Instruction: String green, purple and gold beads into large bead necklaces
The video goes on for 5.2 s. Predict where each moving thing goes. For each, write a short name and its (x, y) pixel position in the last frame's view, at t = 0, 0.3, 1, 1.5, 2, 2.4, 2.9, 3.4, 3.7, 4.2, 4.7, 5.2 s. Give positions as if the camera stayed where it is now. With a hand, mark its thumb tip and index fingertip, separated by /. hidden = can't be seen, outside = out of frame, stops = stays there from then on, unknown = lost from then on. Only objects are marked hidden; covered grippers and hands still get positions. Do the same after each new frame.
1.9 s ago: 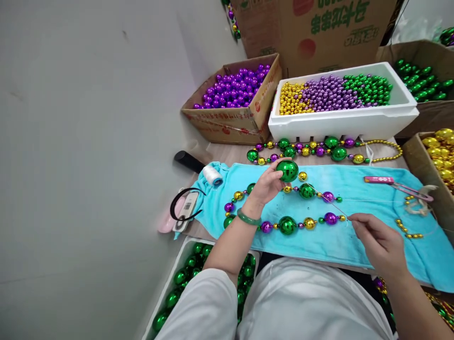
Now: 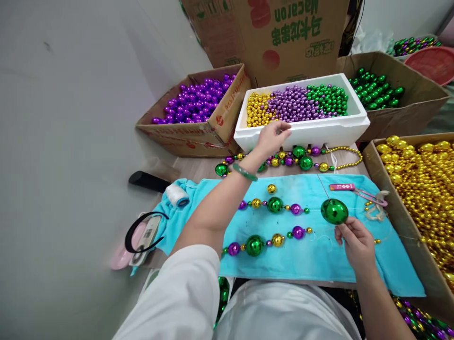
large green bead: (334, 212) (339, 209) (336, 208) (326, 204) (325, 205) (323, 205) (319, 229) stops
small purple bead: hidden hidden hidden (299, 167) (296, 168) (306, 183) (322, 232) stops
medium gold bead: (272, 189) (272, 189) (272, 189) (272, 189) (272, 189) (272, 189) (272, 189) (274, 186) (283, 176) (296, 172) (294, 169) (297, 168)
long thin beading needle: (325, 190) (331, 187) (327, 182) (316, 181) (312, 183) (314, 188) (329, 187) (337, 192) (322, 193) (312, 199) (315, 198) (315, 196)
left hand: (289, 133)/(291, 129) (297, 117)/(300, 115) (315, 109)/(318, 108) (304, 156)/(308, 154) (297, 161)/(301, 158) (309, 175)/(309, 171) (336, 187)/(334, 190) (278, 191)/(274, 186) (289, 176)/(289, 171) (293, 165)/(294, 166) (300, 168)/(289, 165) (296, 161)/(295, 162)
right hand: (342, 225)/(339, 225) (346, 219)/(343, 221) (345, 214)/(342, 215) (336, 212)/(334, 215) (334, 216)/(332, 218) (333, 216)/(331, 218) (340, 213)/(338, 203) (343, 213)/(341, 213) (336, 216)/(333, 217) (328, 220)/(326, 221) stops

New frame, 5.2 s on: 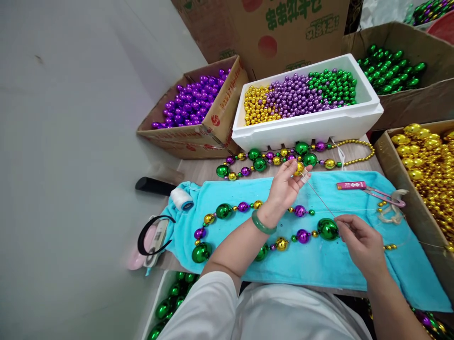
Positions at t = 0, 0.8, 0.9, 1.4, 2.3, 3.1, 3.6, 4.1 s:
medium gold bead: (298, 169) (311, 175) (317, 178) (342, 198) (344, 196) (318, 229) (310, 229) (336, 257)
small green bead: hidden hidden hidden hidden hidden (278, 185) (283, 206) hidden
long thin beading needle: (320, 198) (325, 199) (327, 200) (335, 180) (338, 183) (298, 204) (300, 215) (351, 227)
left hand: (297, 162)/(296, 162) (325, 182)/(315, 171) (331, 188)/(323, 176) (331, 100)/(333, 100) (354, 98)/(358, 98) (275, 180)/(277, 179) (281, 205)/(282, 195) (356, 228)/(355, 234)
right hand: (337, 224)/(335, 224) (337, 220)/(334, 218) (337, 218)/(334, 216) (347, 209)/(342, 210) (348, 206)/(345, 208) (326, 244)/(325, 241) (314, 244)/(314, 242) (348, 243)/(345, 230)

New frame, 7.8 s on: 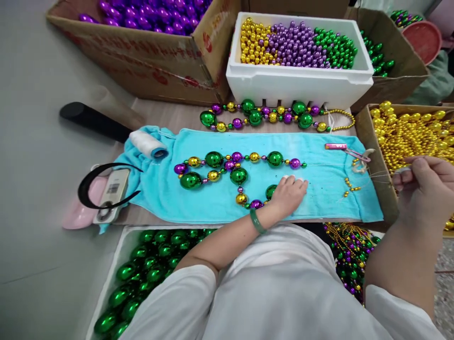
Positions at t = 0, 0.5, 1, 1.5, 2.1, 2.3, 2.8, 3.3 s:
large green bead: (272, 193) (272, 193) (272, 193) (272, 193) (281, 183) (288, 188) (288, 188) (294, 187)
green, purple and gold bead string: (234, 175) (234, 175) (234, 175) (234, 175) (237, 172) (231, 173) (243, 178) (249, 179)
long thin beading needle: (390, 171) (359, 156) (341, 148) (297, 147) stops
left hand: (303, 192)/(304, 185) (298, 195)/(299, 196) (300, 192)/(301, 194) (309, 183)/(308, 185) (322, 181)/(317, 179) (268, 157)/(263, 151) (202, 168)/(186, 167) (173, 167)/(176, 165)

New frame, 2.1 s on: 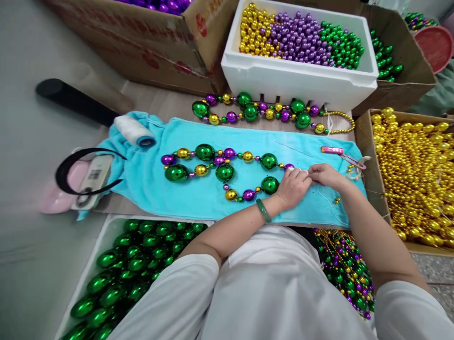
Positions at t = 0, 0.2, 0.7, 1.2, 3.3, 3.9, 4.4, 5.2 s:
large green bead: (270, 185) (275, 191) (275, 191) (281, 191) (279, 169) (279, 169) (279, 169) (238, 176)
small purple bead: hidden (288, 189) (288, 189) (295, 190) (291, 173) hidden hidden (227, 175)
medium gold bead: hidden (297, 188) (297, 188) (305, 187) (299, 175) hidden hidden (220, 175)
small green bead: hidden (306, 185) (306, 185) (314, 184) (306, 174) hidden hidden (204, 170)
green, purple and gold bead string: (224, 170) (218, 170) (233, 175) (239, 177) (237, 161) (234, 156) (234, 156) (227, 160)
left hand: (312, 185)/(308, 183) (257, 156)/(253, 150) (190, 162)/(174, 159) (159, 158)/(163, 156) (175, 147)/(169, 139) (315, 185)/(320, 182) (314, 181)/(315, 184) (208, 162)/(209, 159)
right hand: (307, 177)/(308, 179) (308, 179)/(309, 181) (310, 183)/(312, 185) (317, 180)/(320, 180) (310, 172)/(314, 176) (327, 158)/(326, 156) (327, 195)/(324, 185) (342, 195)/(345, 197)

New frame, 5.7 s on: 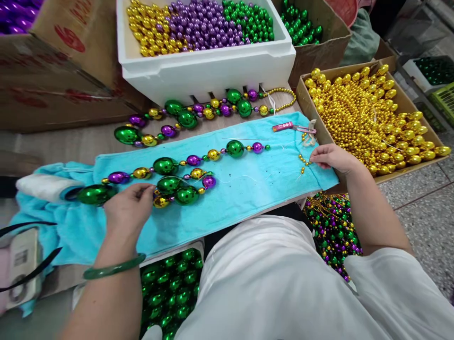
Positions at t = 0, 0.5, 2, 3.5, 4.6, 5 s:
strand of small gold beads: (304, 164) (304, 164) (314, 156) (314, 150) (316, 175) (316, 174)

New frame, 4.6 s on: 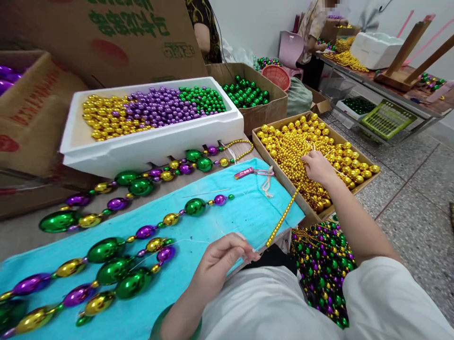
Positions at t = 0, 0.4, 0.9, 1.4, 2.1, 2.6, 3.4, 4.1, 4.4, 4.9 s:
strand of small gold beads: (284, 216) (282, 214) (283, 214) (275, 211) (282, 223) (284, 222) (296, 219) (304, 201) (304, 201) (305, 195)
left hand: (242, 248)/(251, 255) (244, 245)/(252, 250) (239, 243)/(247, 247) (199, 239)/(207, 239) (246, 278)/(249, 299) (260, 290)/(264, 309) (278, 239)/(279, 247) (299, 215)/(299, 219) (301, 210)/(300, 214) (305, 205)/(308, 209)
right hand: (306, 164)/(300, 162) (310, 167)/(311, 171) (311, 176)/(313, 178) (305, 186)/(306, 189) (312, 172)/(315, 176) (303, 179)/(305, 182) (311, 200)/(310, 198) (312, 188)/(312, 187) (315, 192)/(311, 194) (312, 196)/(310, 201)

